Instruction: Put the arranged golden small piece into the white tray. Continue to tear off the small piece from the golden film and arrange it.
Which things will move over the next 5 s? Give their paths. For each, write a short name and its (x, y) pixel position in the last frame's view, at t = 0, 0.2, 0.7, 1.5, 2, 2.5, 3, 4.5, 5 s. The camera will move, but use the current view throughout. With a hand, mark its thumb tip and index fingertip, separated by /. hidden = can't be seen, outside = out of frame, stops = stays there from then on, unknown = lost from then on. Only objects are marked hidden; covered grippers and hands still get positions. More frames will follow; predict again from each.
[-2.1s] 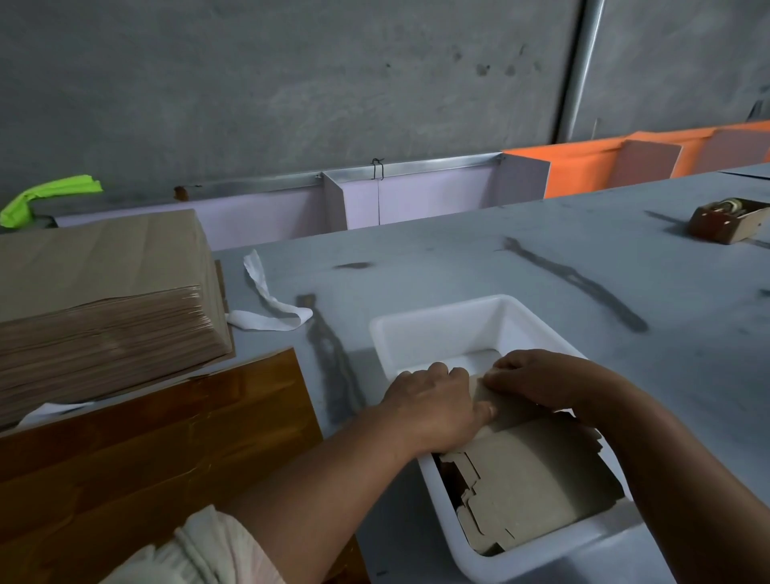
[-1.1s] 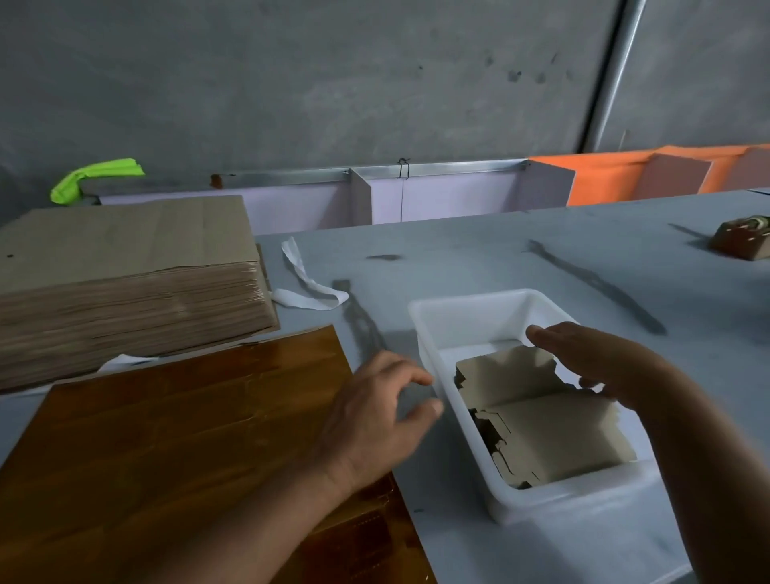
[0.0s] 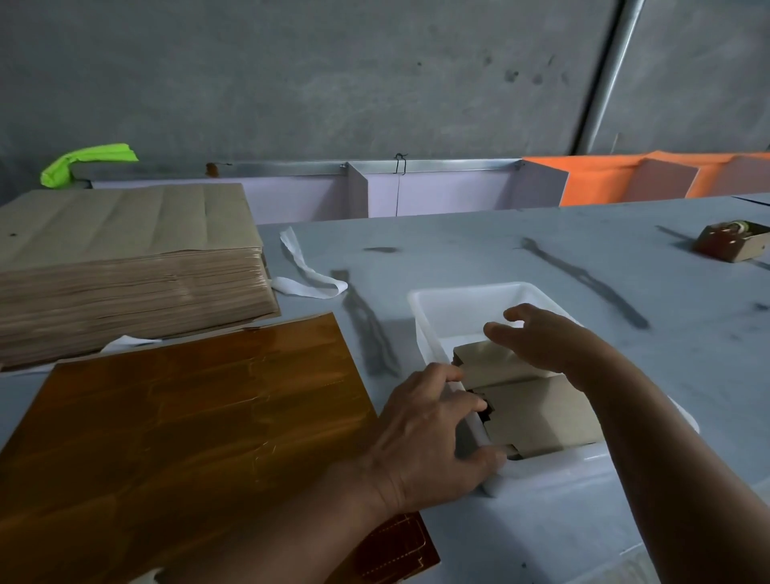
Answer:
small golden die-cut piece: hidden hidden hidden hidden hidden hidden (292, 332) (283, 313) (298, 295)
left hand: (509, 449)/(491, 393) (511, 453)/(498, 403) (337, 392)/(332, 365) (197, 425)/(172, 397) (220, 395)/(192, 375) (263, 346)/(232, 324) (253, 345)/(223, 328) (262, 351)/(236, 330) (263, 351)/(237, 330)
right hand: (484, 323)/(500, 312) (471, 324)/(487, 309) (354, 329)/(362, 301) (341, 381)/(360, 367) (331, 360)/(341, 367) (330, 347)/(341, 358) (333, 342)/(337, 350) (315, 315)/(312, 315) (326, 294)/(325, 280)

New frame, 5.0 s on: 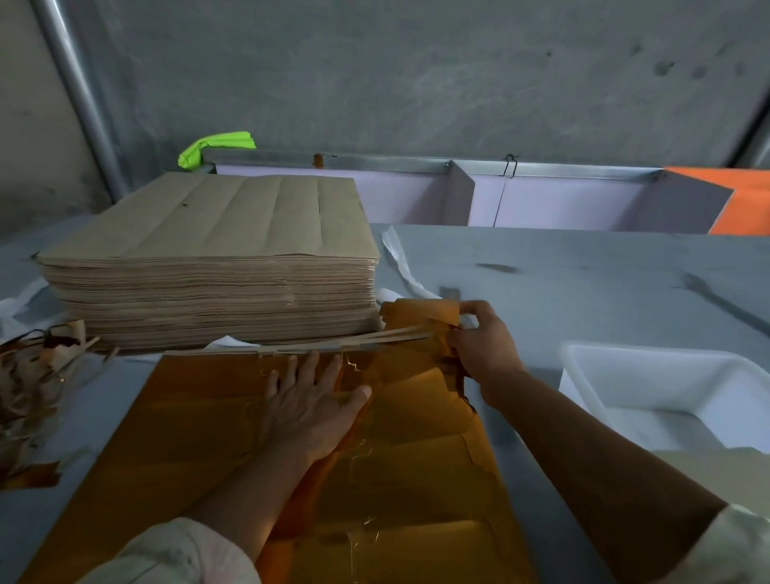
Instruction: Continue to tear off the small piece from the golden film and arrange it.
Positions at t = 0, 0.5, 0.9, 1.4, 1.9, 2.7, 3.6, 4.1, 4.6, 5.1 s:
small golden die-cut piece: (419, 325) (416, 316) (427, 298) (428, 291) (424, 284) (504, 347) (513, 348) stops
small golden die-cut piece: (415, 407) (415, 407) (415, 407) (415, 407) (415, 407) (415, 407) (407, 398) (410, 402) (407, 402) (411, 391)
left hand: (366, 383)/(337, 348) (366, 383)/(336, 349) (373, 379)/(350, 345) (376, 353)/(360, 337) (475, 355)/(458, 368) (432, 361)/(446, 364) (408, 459)/(344, 361) (409, 468)/(348, 370) stops
right hand: (448, 327)/(450, 309) (441, 325)/(430, 306) (447, 319)/(441, 300) (447, 324)/(442, 299) (451, 313)/(434, 295) (496, 332)/(495, 341) (428, 377)/(436, 388) (433, 380)/(445, 391) (443, 376)/(438, 379) (449, 371)/(445, 370)

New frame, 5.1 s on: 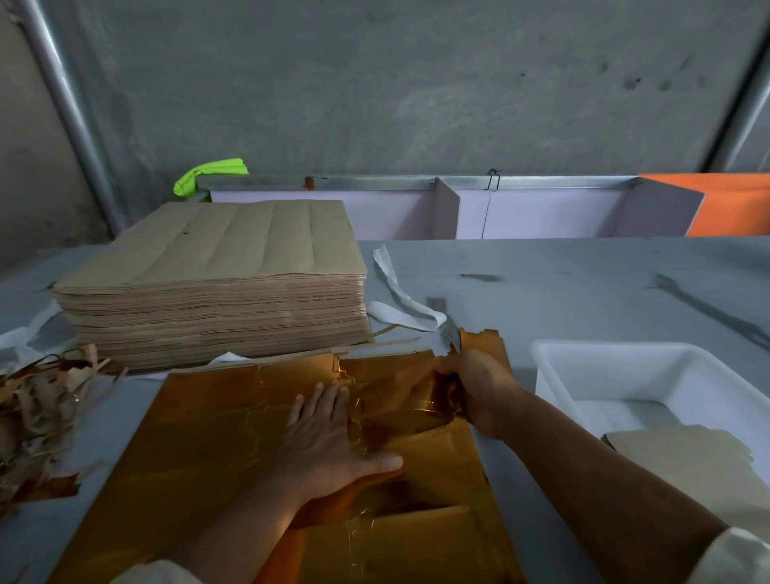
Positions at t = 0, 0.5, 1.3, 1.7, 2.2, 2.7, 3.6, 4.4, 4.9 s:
small golden die-cut piece: (401, 394) (401, 398) (399, 409) (398, 403) (398, 404) (379, 402) (399, 384) (451, 364) (477, 353)
left hand: (400, 460)/(344, 379) (398, 446)/(346, 374) (342, 394)/(351, 375) (326, 352)/(336, 358) (357, 406)/(356, 405) (336, 397)/(335, 395) (347, 358)/(349, 360) (417, 474)/(391, 403) (411, 458)/(405, 422)
right hand: (434, 373)/(431, 373) (432, 377)/(428, 376) (437, 389)/(438, 388) (437, 389)/(440, 387) (440, 382)/(437, 389) (428, 359)/(429, 382) (434, 362)/(416, 357) unknown

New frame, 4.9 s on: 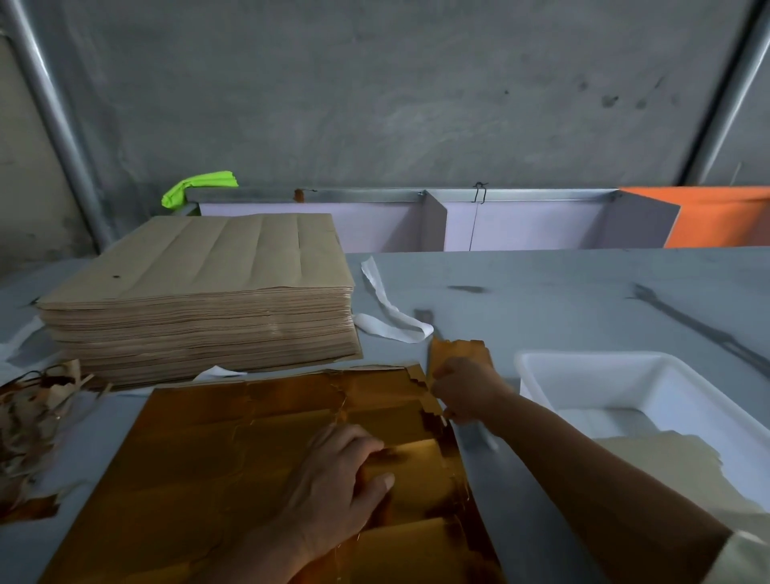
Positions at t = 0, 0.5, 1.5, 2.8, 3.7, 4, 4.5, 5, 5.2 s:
white plastic tray: (650, 441) (650, 441) (650, 441) (650, 441) (650, 441) (606, 423) hidden hidden hidden
small golden die-cut piece: (411, 479) (411, 479) (410, 493) (410, 482) (385, 486) stops
left hand: (397, 470)/(391, 433) (387, 448)/(382, 439) (391, 548)/(341, 434) (390, 543)/(342, 434) (391, 540)/(342, 435) (386, 537)/(343, 433) (380, 533)/(343, 436) (381, 532)/(350, 430) (386, 542)/(349, 436)
right hand: (438, 383)/(434, 381) (415, 389)/(433, 417) (424, 457)/(431, 445) (436, 456)/(428, 435) (467, 400)/(460, 418) (484, 420)/(480, 423) unknown

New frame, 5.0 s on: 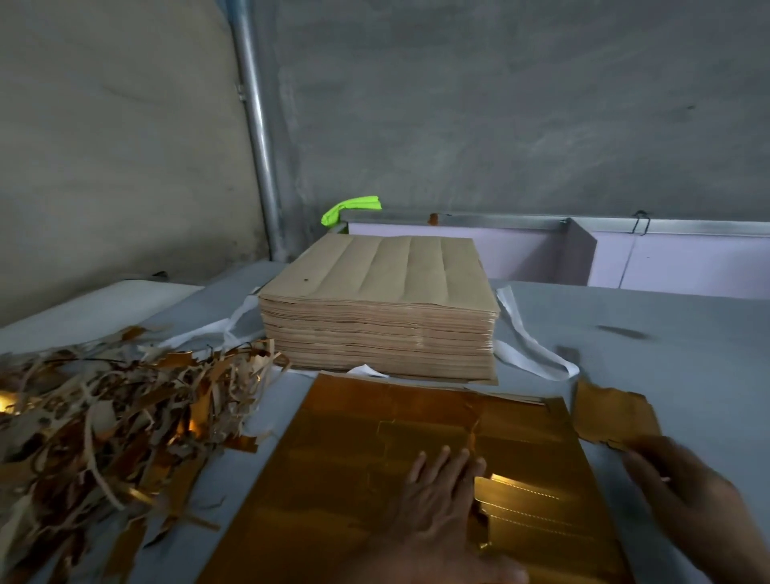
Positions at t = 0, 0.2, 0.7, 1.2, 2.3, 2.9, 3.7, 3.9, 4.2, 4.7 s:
small golden die-cut piece: (535, 512) (535, 512) (508, 518) (516, 509) (522, 517) (525, 518) (523, 514) (518, 507) (502, 470) (495, 461)
left hand: (513, 566)/(483, 452) (520, 577)/(483, 458) (518, 575)/(481, 462) (519, 572)/(488, 466) (500, 487)/(493, 469) (498, 486)/(496, 479) (492, 482)/(496, 479) (483, 478)/(489, 477) (458, 456)/(455, 455) (459, 437)/(463, 436)
right hand: (623, 456)/(623, 452) (511, 458)/(503, 468) (506, 472)/(512, 481) (527, 467)/(529, 484) (542, 459)/(537, 475) (566, 455)/(554, 459) (577, 450)/(560, 462) (575, 451)/(558, 463) (574, 446)/(555, 458) (547, 454)/(547, 453)

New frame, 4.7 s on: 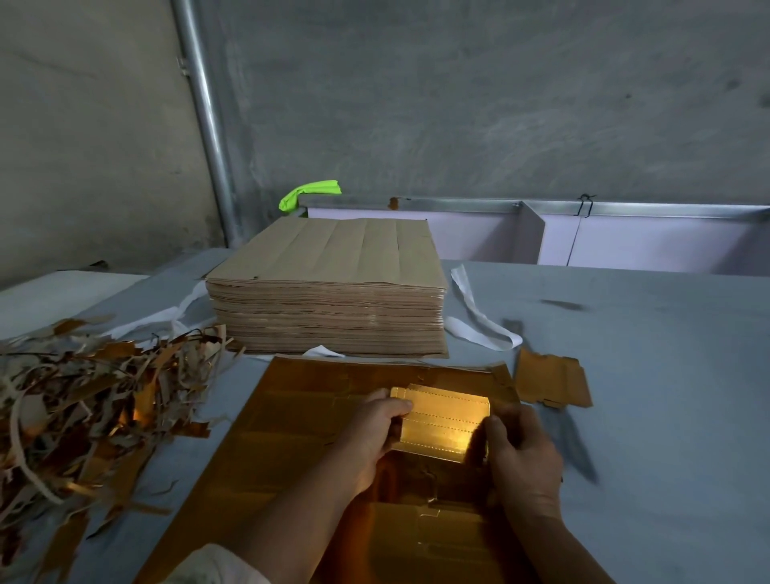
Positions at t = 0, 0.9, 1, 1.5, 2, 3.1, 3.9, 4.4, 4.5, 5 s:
small golden die-cut piece: (439, 423) (431, 425) (432, 428) (507, 378) (544, 374) (553, 393) stops
small golden die-cut piece: hidden hidden hidden (476, 491) (476, 491) outside outside outside stops
left hand: (409, 405)/(413, 405) (407, 400)/(409, 400) (407, 399)/(410, 399) (471, 525)/(446, 420) (463, 542)/(451, 440) outside/(448, 460) outside/(445, 474) outside/(445, 477) outside/(442, 476) outside/(440, 476)
right hand: (488, 414)/(487, 413) (478, 401)/(468, 400) (471, 408)/(461, 410) (543, 389)/(530, 384) (571, 399)/(567, 395) (456, 469)/(454, 485) (446, 506)/(438, 499) (444, 500)/(449, 508) (445, 501)/(448, 505) (465, 499)/(466, 506)

